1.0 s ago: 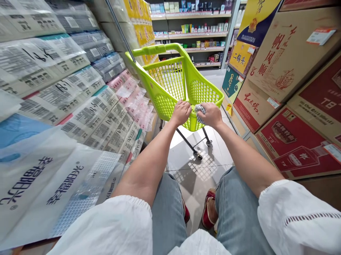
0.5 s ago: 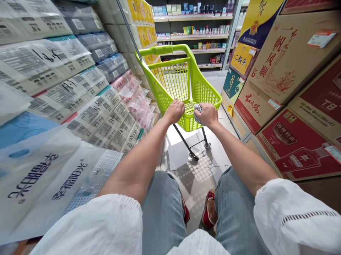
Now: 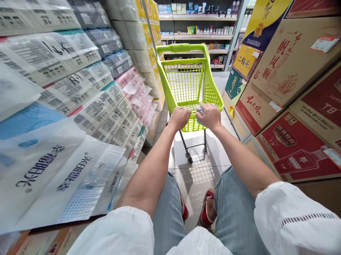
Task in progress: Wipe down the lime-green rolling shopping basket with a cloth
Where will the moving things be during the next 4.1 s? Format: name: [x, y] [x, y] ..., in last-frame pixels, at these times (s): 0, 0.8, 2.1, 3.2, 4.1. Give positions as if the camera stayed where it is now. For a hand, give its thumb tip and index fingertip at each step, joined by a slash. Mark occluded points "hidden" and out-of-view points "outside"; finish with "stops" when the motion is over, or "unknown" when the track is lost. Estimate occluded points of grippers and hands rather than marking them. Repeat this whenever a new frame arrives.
lime-green shopping cart: [189, 89] [191, 88] [203, 87] stops
grey-and-white striped cloth: [200, 112] [215, 108] [205, 111] [200, 113] [201, 120]
left hand: [190, 111]/[188, 117] [194, 109]/[191, 115] [198, 111]/[198, 113] [198, 109]/[197, 114] [196, 108]/[195, 113]
right hand: [199, 111]/[202, 110] [214, 107]/[216, 104] [205, 112]/[205, 106] [199, 119]/[199, 111] [196, 125]/[194, 122]

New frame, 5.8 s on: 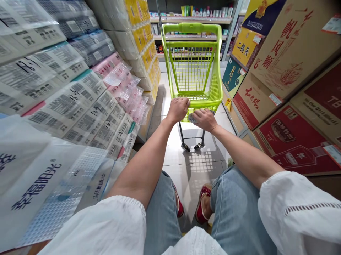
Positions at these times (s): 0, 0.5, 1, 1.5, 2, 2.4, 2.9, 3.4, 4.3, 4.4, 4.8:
lime-green shopping cart: [194, 76] [192, 75] [191, 76] [190, 75] [191, 76] [188, 76] [186, 77] [186, 76] [186, 78] [185, 77] [182, 78]
grey-and-white striped cloth: [196, 118] [193, 120] [190, 110] [191, 111] [194, 123] [190, 111] [188, 116] [191, 123] [200, 113] [210, 96] [201, 104]
left hand: [190, 101]/[188, 107] [186, 102]/[185, 107] [184, 102]/[184, 106] [188, 100]/[187, 105] [189, 101]/[188, 106] [184, 102]/[184, 106] [182, 102]/[180, 106] [192, 104]/[191, 109] [192, 103]/[190, 109] [191, 103]/[189, 109] [188, 104]/[185, 110]
right hand: [194, 121]/[192, 115] [191, 125]/[188, 121] [189, 113]/[189, 106] [191, 115]/[189, 108] [194, 126]/[190, 123] [189, 113]/[188, 107] [188, 119]/[185, 117] [189, 124]/[187, 124] [198, 115]/[197, 108] [205, 103]/[206, 94] [200, 104]/[200, 103]

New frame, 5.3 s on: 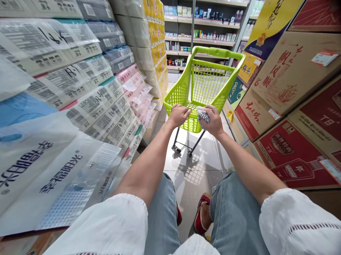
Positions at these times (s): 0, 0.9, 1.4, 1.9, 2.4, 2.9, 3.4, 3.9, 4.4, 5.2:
lime-green shopping cart: [199, 94] [217, 96] [217, 96] [214, 95] [214, 94] [215, 96] [211, 101] stops
grey-and-white striped cloth: [203, 115] [196, 120] [201, 118] [214, 106] [210, 105] [202, 105] [193, 106] [185, 107] [191, 106] [197, 103]
left hand: [190, 111]/[187, 116] [196, 109]/[190, 114] [195, 107]/[191, 115] [198, 110]/[193, 119] [201, 110]/[196, 118] [188, 107]/[185, 116] [186, 105]/[183, 114] [183, 106]/[182, 112] [185, 105]/[182, 111] [179, 102]/[178, 107]
right hand: [202, 119]/[202, 111] [197, 122]/[194, 118] [198, 123]/[199, 114] [213, 106]/[213, 100] [209, 106]/[210, 100] [201, 106]/[203, 101] [194, 113]/[194, 102] [185, 111]/[185, 102] [192, 109]/[194, 99] [197, 106]/[200, 97]

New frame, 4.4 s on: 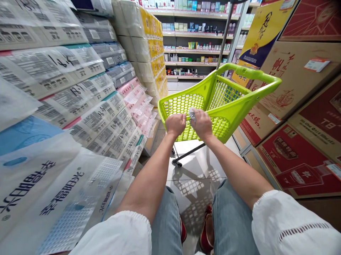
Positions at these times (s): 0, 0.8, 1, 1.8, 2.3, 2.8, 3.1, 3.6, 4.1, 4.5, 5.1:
lime-green shopping cart: [208, 108] [209, 109] [209, 111] [207, 109] [205, 109] [201, 110] stops
grey-and-white striped cloth: [192, 115] [197, 112] [195, 114] [196, 114] [194, 115] [215, 105] [205, 109] [213, 111] [222, 108] [207, 123] [205, 125]
left hand: [185, 114]/[183, 121] [179, 112]/[179, 117] [192, 115]/[192, 119] [193, 114]/[193, 118] [192, 112]/[192, 119] [189, 109]/[189, 115] [204, 109]/[203, 114] [205, 109]/[203, 115] [203, 109]/[201, 115] [201, 115]/[201, 111] [196, 129]/[198, 128]
right hand: [193, 118]/[194, 109] [197, 115]/[200, 107] [194, 117]/[197, 109] [198, 118]/[198, 110] [198, 118]/[199, 109] [216, 110]/[218, 100] [205, 115]/[206, 107] [210, 115]/[213, 110] [219, 114]/[222, 107] [207, 128]/[206, 122] [205, 130]/[203, 124]

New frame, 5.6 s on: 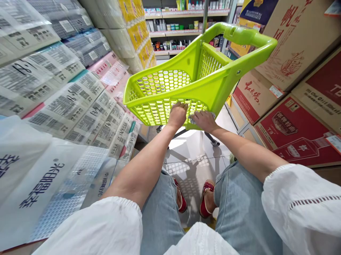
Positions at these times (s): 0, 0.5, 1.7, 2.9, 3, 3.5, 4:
grey-and-white striped cloth: [196, 118] [198, 120] [183, 100] [185, 122] [184, 116] [184, 120] [171, 94]
left hand: [186, 109]/[188, 106] [187, 110]/[190, 107] [171, 113]/[173, 108] [174, 109]/[178, 106] [174, 109]/[178, 106] [173, 112]/[179, 107] [161, 113]/[165, 110]
right hand: [196, 119]/[192, 117] [195, 123]/[192, 122] [183, 103]/[183, 95] [185, 123]/[181, 122] [184, 117]/[182, 115] [184, 122]/[181, 120] [172, 99]/[171, 91]

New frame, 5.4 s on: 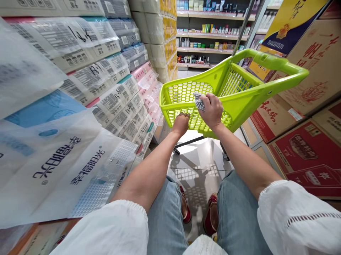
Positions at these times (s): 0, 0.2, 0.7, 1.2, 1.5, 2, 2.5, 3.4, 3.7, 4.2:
grey-and-white striped cloth: [199, 101] [195, 117] [183, 106] [188, 130] [185, 107] [183, 120] [188, 130] [180, 130] [174, 112] [175, 125]
left hand: [187, 118]/[190, 116] [187, 120]/[189, 117] [174, 119]/[176, 116] [176, 117]/[179, 118] [176, 118]/[179, 118] [176, 118]/[180, 119] [175, 119]/[178, 121] [170, 119]/[174, 120] [169, 120]/[173, 122] [168, 117]/[172, 118]
right hand: [200, 106]/[200, 99] [196, 122]/[194, 118] [185, 111]/[185, 104] [186, 131]/[183, 129] [185, 110]/[185, 104] [184, 122]/[183, 119] [187, 131]/[184, 128] [179, 131]/[176, 130] [175, 114]/[175, 108] [175, 129]/[175, 123]

